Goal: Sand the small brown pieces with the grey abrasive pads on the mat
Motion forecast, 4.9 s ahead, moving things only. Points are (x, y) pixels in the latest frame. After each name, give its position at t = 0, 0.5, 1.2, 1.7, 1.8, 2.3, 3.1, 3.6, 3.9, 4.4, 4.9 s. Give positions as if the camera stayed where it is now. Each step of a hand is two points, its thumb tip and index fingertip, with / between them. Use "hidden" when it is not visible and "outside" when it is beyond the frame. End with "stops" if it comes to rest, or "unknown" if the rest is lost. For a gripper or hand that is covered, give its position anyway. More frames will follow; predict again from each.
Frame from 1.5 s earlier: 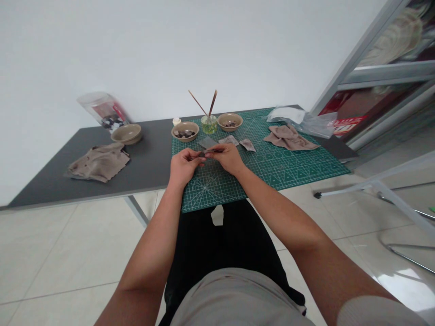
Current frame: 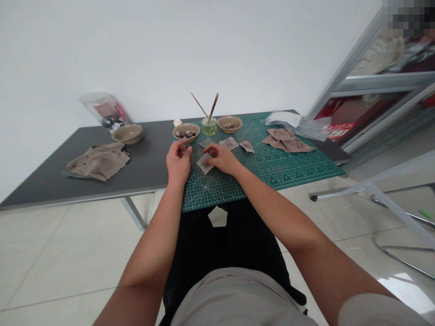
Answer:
worn grey abrasive pad: (205, 163) (206, 166) (200, 168) (198, 168) (197, 167) (200, 167) (197, 166) (200, 166) (200, 167) (197, 167) (194, 166)
small brown piece: (186, 147) (201, 151) (202, 164) (202, 164) (201, 164) (206, 163) (199, 159) (206, 167) (206, 168) (201, 166) (197, 170)
left hand: (191, 149)/(189, 143) (202, 155)/(202, 155) (201, 168)/(202, 165) (201, 171)/(199, 164) (199, 171)/(198, 164) (199, 171)/(198, 164) (200, 171)/(198, 165) (199, 170)/(199, 164) (199, 170)/(201, 162) (197, 171)/(198, 161) (183, 166)/(191, 156)
right hand: (203, 161)/(202, 153) (204, 154)/(202, 153) (205, 168)/(200, 169) (204, 170)/(199, 167) (204, 169)/(200, 167) (204, 166)/(206, 165) (197, 164)/(198, 159) (206, 171)/(206, 173) (205, 172)/(203, 173) (202, 170)/(201, 171) (196, 173)/(193, 173)

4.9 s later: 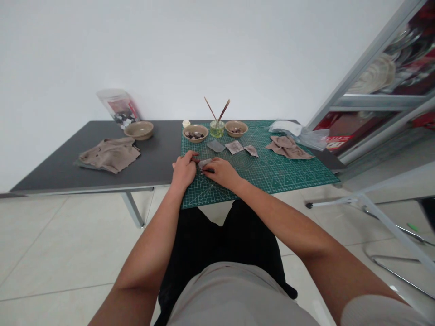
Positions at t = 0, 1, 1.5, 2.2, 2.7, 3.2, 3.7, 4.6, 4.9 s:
small brown piece: (204, 168) (204, 167) (206, 164) (206, 161) (207, 162) (208, 163) (213, 166) (211, 163) (210, 163)
left hand: (192, 164)/(200, 155) (199, 170)/(202, 157) (199, 170)/(202, 156) (199, 169)/(202, 154) (205, 167)/(201, 155) (201, 168)/(200, 160) (209, 172)/(204, 165) (206, 168)/(207, 167) (205, 168)/(207, 167)
right hand: (203, 172)/(200, 171) (203, 169)/(202, 170) (205, 169)/(203, 169) (206, 165)/(203, 165) (207, 163)/(206, 163) (208, 165)/(208, 163) (212, 168)/(212, 165) (212, 168)/(211, 170) (211, 168)/(211, 169)

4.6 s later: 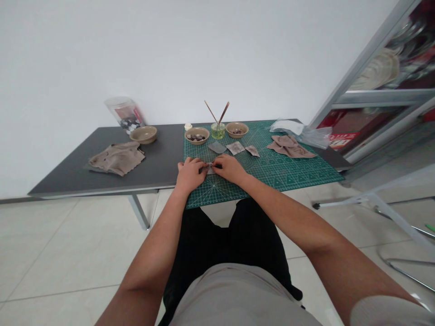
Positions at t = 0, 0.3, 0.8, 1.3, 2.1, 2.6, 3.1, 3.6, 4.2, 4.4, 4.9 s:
worn grey abrasive pad: (209, 168) (209, 169) (209, 170) (209, 168) (206, 168) (218, 153) (219, 153) (223, 150) (213, 154) (213, 155) (212, 159)
small brown piece: (212, 165) (212, 164) (210, 164) (214, 163) (196, 161) (196, 160) (198, 165) (196, 162) stops
left hand: (207, 170)/(209, 168) (206, 170)/(209, 169) (204, 169)/(208, 168) (202, 169)/(205, 165) (198, 163)/(197, 163) stops
right hand: (213, 170)/(213, 171) (213, 169)/(212, 170) (212, 166)/(212, 169) (213, 168)/(214, 170) (204, 174)/(203, 160) (214, 155)/(211, 153) (219, 150)/(215, 149) (222, 151)/(220, 149) (215, 162)/(211, 159) (213, 163)/(212, 158) (211, 164)/(212, 158)

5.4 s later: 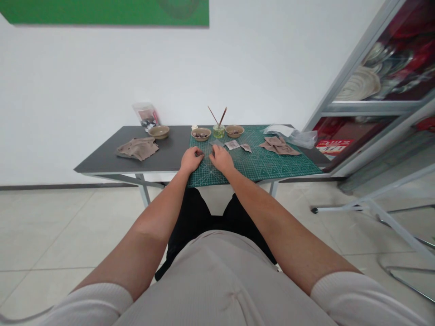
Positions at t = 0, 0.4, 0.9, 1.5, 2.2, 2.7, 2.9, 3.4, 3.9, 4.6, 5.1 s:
right hand: (212, 152)/(212, 150) (213, 152)/(213, 150) (213, 149)/(214, 150) (210, 156)/(212, 156) (201, 149)/(203, 149) (200, 150)/(200, 148) (199, 151)/(201, 150) (200, 149)/(204, 152) unknown

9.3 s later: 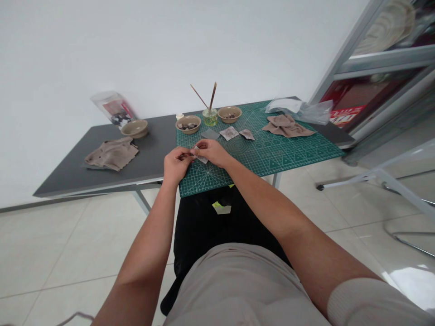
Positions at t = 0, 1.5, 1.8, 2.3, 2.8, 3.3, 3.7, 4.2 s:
worn grey abrasive pad: (200, 156) (200, 153) (200, 154) (202, 148) (200, 144) (193, 151) (194, 155) (194, 155)
small brown piece: (191, 153) (193, 154) (191, 152) (185, 149) (185, 149) (179, 148) (179, 149) (190, 148)
left hand: (194, 157)/(192, 157) (194, 158)/(191, 160) (192, 156)/(189, 159) (188, 151)/(184, 153) (187, 151)/(184, 153) (182, 149)/(178, 150) (182, 150)/(179, 150) (190, 152)/(191, 149)
right hand: (189, 152)/(194, 152) (194, 151)/(195, 142) (193, 152)/(195, 145) (197, 153)/(201, 146) (195, 148)/(197, 144) (192, 162)/(186, 143) (195, 161)/(195, 138) (193, 150)/(190, 148)

